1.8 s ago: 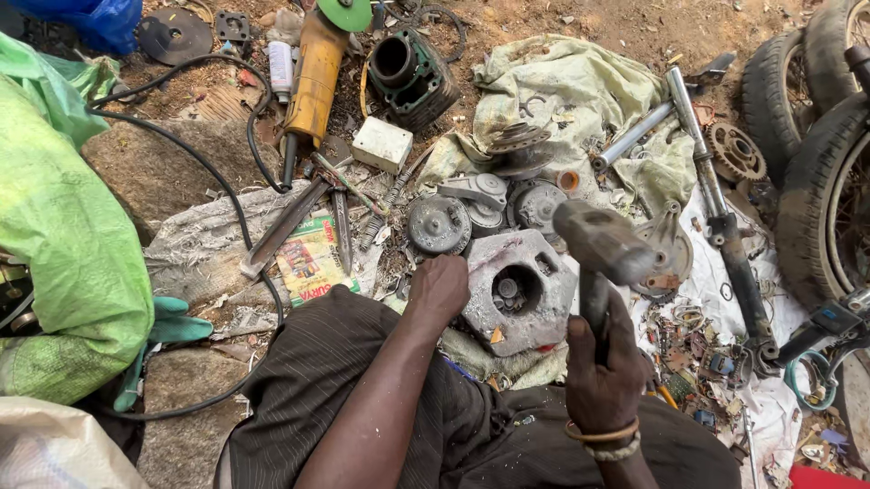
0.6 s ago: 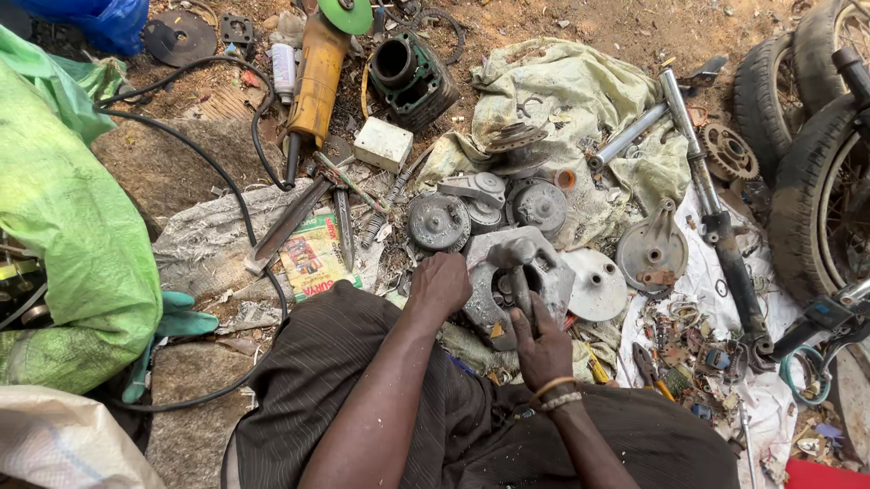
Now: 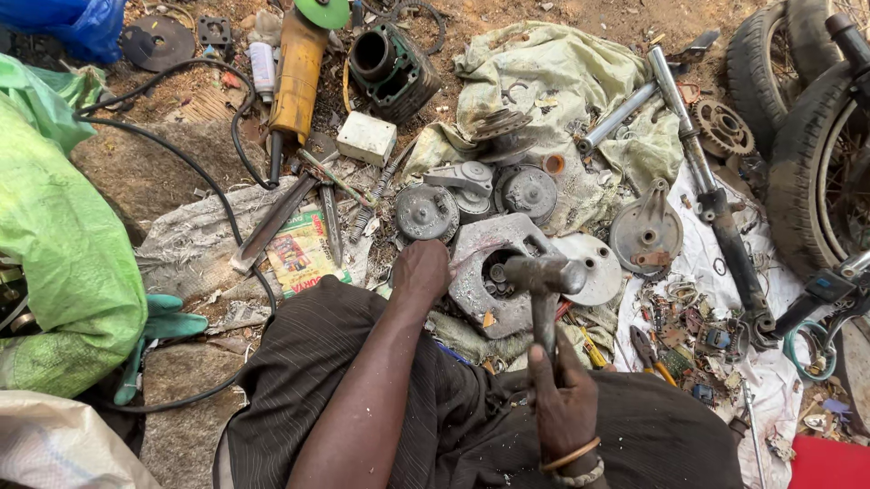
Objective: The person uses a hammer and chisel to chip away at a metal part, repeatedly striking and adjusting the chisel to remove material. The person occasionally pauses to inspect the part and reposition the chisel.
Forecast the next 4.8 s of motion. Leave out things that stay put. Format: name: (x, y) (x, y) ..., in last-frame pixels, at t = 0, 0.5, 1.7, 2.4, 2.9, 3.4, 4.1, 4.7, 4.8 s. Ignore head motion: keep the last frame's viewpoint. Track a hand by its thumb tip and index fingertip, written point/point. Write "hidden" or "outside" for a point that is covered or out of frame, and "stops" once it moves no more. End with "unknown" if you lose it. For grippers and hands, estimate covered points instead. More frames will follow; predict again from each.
steel hammer: (544, 300) (539, 249) (514, 347) stops
thin pinkish metal strip: (465, 259) (471, 257) (503, 223) (505, 222) (517, 219) (514, 223) (511, 219) (552, 204) (557, 195)
left hand: (445, 271)/(438, 273) (438, 270)/(438, 274) (480, 245)/(477, 237) (403, 173)/(375, 161) (382, 159)/(363, 150) (374, 159)/(356, 148) (367, 164)/(354, 154) (358, 151)/(346, 138) (358, 171)/(347, 158)
right hand: (538, 358)/(549, 334) (537, 307)/(559, 276) (538, 233)/(545, 215) (534, 228)/(543, 222) (540, 227)/(545, 219) (536, 233)/(539, 229) (535, 245)/(542, 234) (552, 218)/(559, 216) (536, 245)/(541, 244)

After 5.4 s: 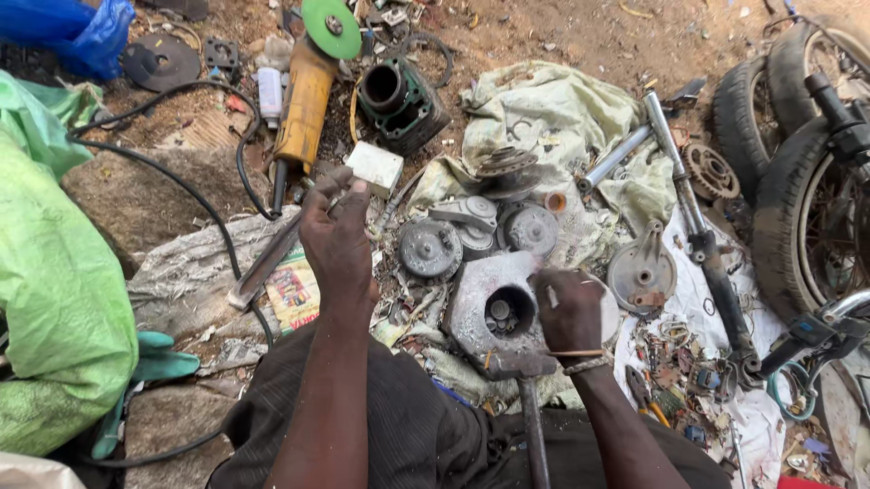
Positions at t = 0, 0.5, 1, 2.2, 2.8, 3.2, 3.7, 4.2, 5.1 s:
thin pinkish metal strip: (517, 272) (576, 224) (527, 253) (532, 256) (508, 246) (517, 272) (506, 265) (508, 261) (489, 270)
left hand: (364, 186)/(352, 174) (358, 187)/(349, 174) (362, 178)/(350, 164) (369, 182)/(360, 169) (421, 201)/(412, 187) (487, 249)/(487, 249) (494, 256)/(493, 248) (504, 283)/(494, 274) (466, 287)/(459, 285)
right hand: (545, 278)/(549, 271) (569, 261)/(576, 257) (547, 268)/(549, 263) (554, 268)/(555, 262) (547, 274)/(551, 266) (537, 298)/(545, 280) (533, 301)/(526, 287) (528, 290)/(537, 266) (512, 392)/(510, 402)

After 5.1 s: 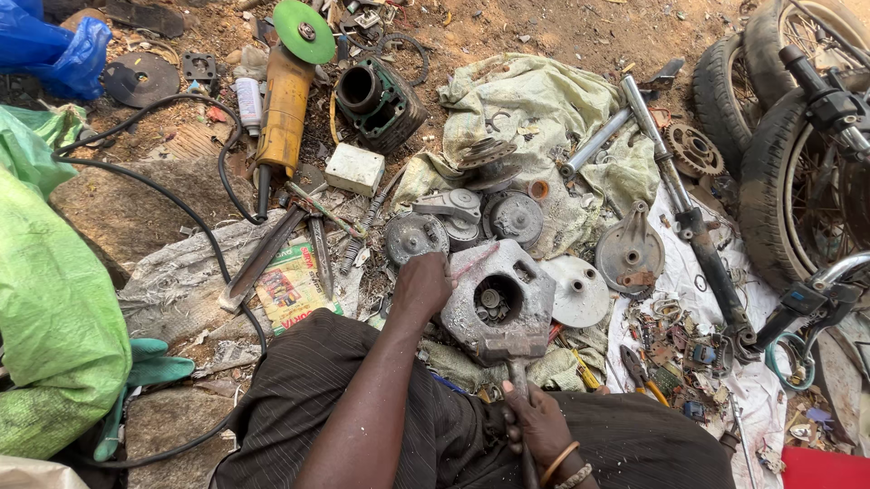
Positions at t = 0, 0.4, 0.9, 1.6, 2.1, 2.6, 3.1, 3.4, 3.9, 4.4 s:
steel hammer: (517, 371) (513, 291) (510, 276) (518, 282) (522, 270) (513, 271) (544, 275) (523, 275) (583, 259) (548, 269)
thin pinkish metal strip: (473, 262) (463, 278) (464, 273) (466, 283) (462, 278) (460, 282) (463, 282) (465, 268) stops
left hand: (451, 280)/(444, 279) (453, 289)/(440, 291) (448, 289)/(435, 290) (442, 294)/(436, 292) (432, 296)/(429, 295) (431, 298)/(428, 291) (430, 301)/(425, 295) (430, 298)/(425, 294) (425, 275)/(432, 283) (425, 282)/(427, 288)
right hand: (503, 380)/(503, 391) (502, 313)/(521, 287) (506, 301)/(524, 275) (518, 304)/(531, 316) (521, 290)/(534, 303) (516, 301)/(525, 314) (536, 294)/(542, 309) (513, 300)/(529, 306) (563, 305)/(571, 320) (535, 307)/(545, 307)

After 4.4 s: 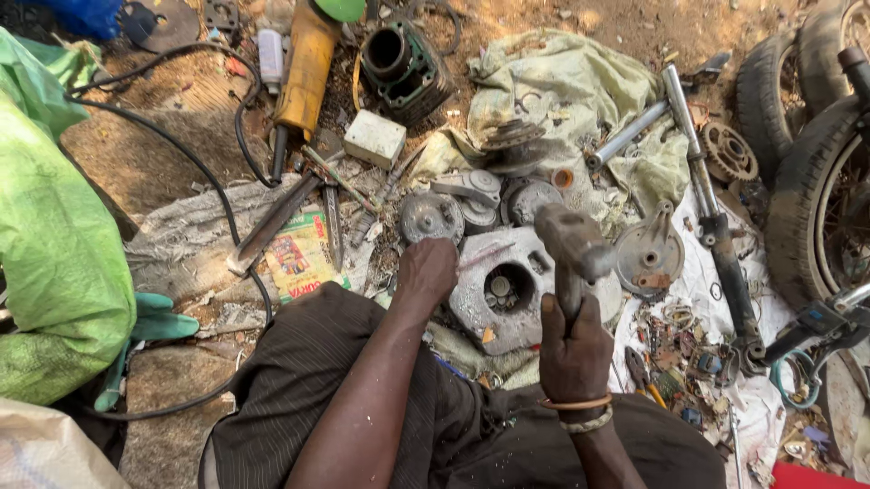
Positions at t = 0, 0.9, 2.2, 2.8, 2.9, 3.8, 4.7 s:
steel hammer: (570, 269) (573, 265) (526, 358) stops
thin pinkish metal strip: (483, 255) (478, 262) (529, 223) (533, 216) (549, 201) (530, 224) (570, 197)
left hand: (438, 267)/(439, 274) (434, 259)/(436, 273) (468, 214)/(466, 205) (413, 168)/(402, 153) (392, 171)/(387, 159) (395, 160)/(389, 144) (390, 168)/(385, 154)
right hand: (551, 305)/(559, 306) (557, 301)/(567, 310) (542, 253)/(552, 242) (560, 217)/(561, 210) (567, 223)/(568, 217) (563, 227)/(561, 220) (570, 230)/(575, 219)

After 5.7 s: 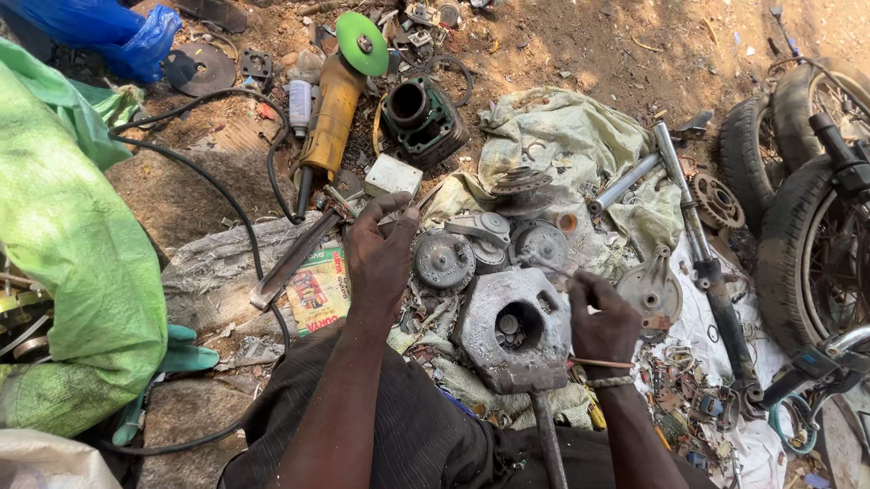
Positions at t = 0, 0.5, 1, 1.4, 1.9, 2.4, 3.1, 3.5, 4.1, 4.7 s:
thin pinkish metal strip: (546, 266) (539, 271) (531, 275) (578, 245) (558, 261) (545, 270) (541, 257) (545, 272) (559, 265) (556, 259)
right hand: (572, 273)/(581, 269) (563, 279)/(570, 273) (569, 282)/(574, 280) (580, 271)/(585, 270) (578, 270)/(581, 268) (568, 274)/(570, 273) (558, 288)/(562, 282) (568, 275)/(571, 271) (567, 278)/(572, 274) (562, 289)/(566, 285)

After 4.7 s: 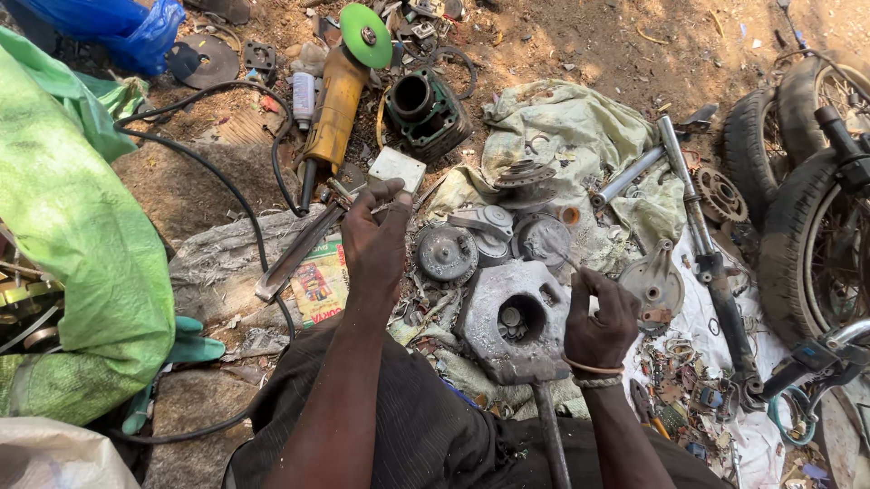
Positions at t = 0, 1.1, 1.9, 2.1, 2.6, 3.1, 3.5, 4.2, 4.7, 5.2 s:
steel hammer: (540, 393) (540, 393) (540, 393) (540, 393) (542, 398) (559, 335) (544, 293) (539, 292) (552, 304) (570, 303)
thin pinkish metal strip: (556, 251) (524, 270) (534, 285) (537, 288) (496, 290) (499, 281) (495, 292) stops
left hand: (406, 202)/(401, 189) (496, 260)/(488, 250) (516, 292)/(512, 280) (516, 290)/(511, 283) (477, 291)/(467, 295) (478, 289)/(467, 300) (471, 288)/(466, 299) (470, 285)/(463, 297) (471, 290)/(459, 298) (463, 292)/(457, 295)
right hand: (562, 282)/(566, 278) (554, 305)/(554, 280) (559, 304)/(569, 279) (552, 308)/(567, 279) (551, 398)/(572, 396) (550, 381)/(571, 361) (540, 332)/(559, 301) (533, 331)/(552, 304) (544, 334)/(562, 312) (556, 340)/(579, 318)

